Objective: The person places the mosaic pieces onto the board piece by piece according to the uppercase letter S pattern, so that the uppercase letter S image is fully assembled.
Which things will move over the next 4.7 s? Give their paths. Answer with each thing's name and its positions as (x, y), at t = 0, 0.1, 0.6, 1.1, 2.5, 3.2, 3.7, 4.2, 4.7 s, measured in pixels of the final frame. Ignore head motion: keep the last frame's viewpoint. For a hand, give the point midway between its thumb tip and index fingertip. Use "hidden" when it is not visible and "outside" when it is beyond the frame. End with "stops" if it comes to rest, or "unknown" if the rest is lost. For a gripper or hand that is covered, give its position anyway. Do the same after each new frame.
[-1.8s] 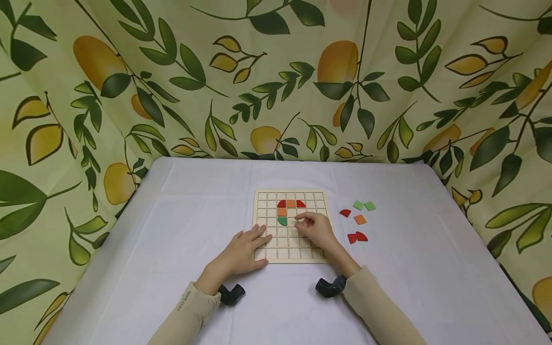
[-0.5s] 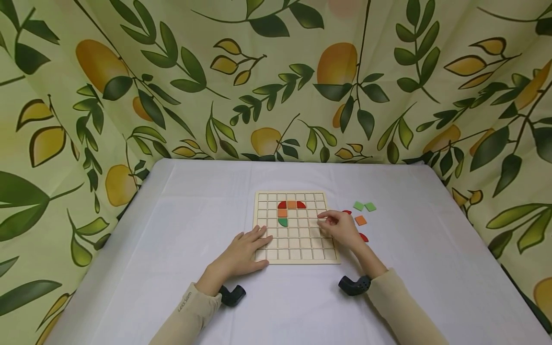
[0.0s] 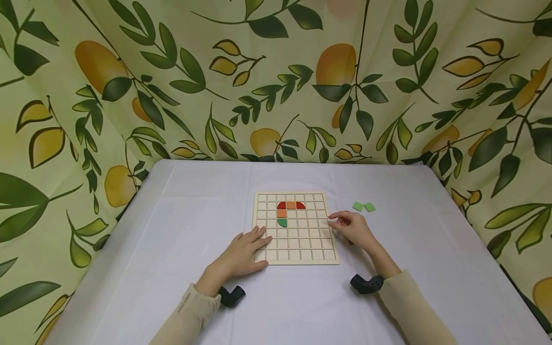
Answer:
right hand: (333, 223) (335, 223) (347, 224) (357, 222) (367, 222) stops

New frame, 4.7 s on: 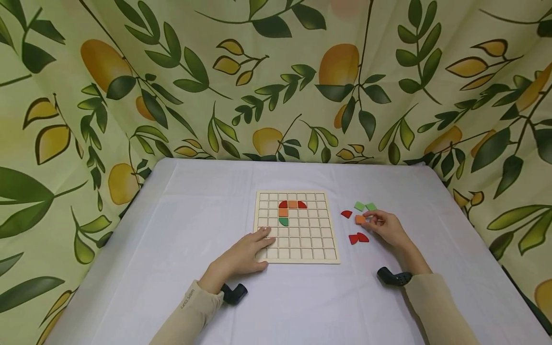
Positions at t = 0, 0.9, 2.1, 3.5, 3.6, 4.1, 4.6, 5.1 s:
orange square tile: (361, 219) (356, 219) (345, 219) (322, 219) (319, 220) (307, 219) (296, 220) (295, 222)
right hand: (368, 221) (363, 221) (353, 222) (328, 223) (324, 222) (311, 222) (301, 222) (300, 224)

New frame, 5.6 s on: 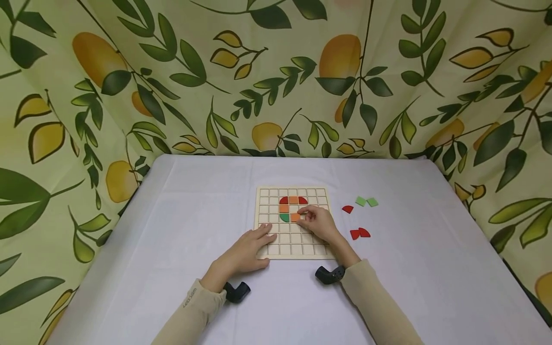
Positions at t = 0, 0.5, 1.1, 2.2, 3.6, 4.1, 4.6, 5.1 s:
right hand: (300, 219) (299, 219) (300, 220) (310, 221) (337, 216) (350, 214) (355, 211) (354, 211)

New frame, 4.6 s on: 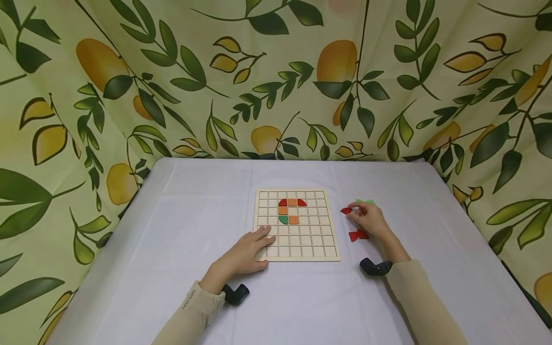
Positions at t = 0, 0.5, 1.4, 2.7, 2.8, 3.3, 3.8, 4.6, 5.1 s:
red quarter-circle tile: (346, 211) (346, 211) (347, 211) (343, 211) (341, 211) (332, 214) (324, 215) (311, 218) (305, 220)
right hand: (353, 213) (353, 213) (352, 213) (347, 215) (346, 215) (336, 218) (327, 219) (313, 222) (307, 224)

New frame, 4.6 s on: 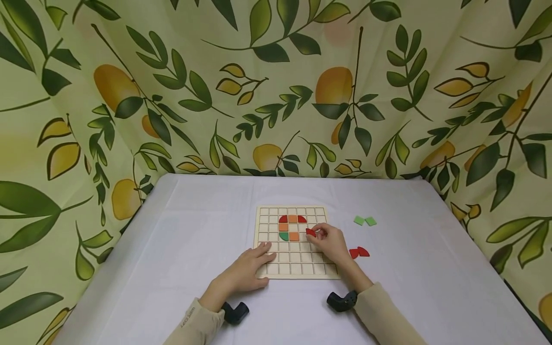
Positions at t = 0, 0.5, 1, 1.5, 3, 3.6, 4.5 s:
right hand: (313, 236) (307, 238) (306, 239) (306, 240) (311, 237) (324, 234) (337, 231)

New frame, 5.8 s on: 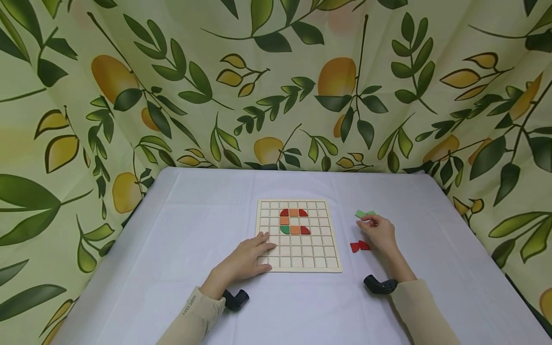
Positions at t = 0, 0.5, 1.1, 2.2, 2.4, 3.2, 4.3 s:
light green square tile: (372, 213) (372, 213) (372, 213) (372, 215) (372, 215) (367, 215) (346, 220)
right hand: (364, 223) (375, 221) (380, 220) (381, 220) (380, 220) (376, 219) (354, 223)

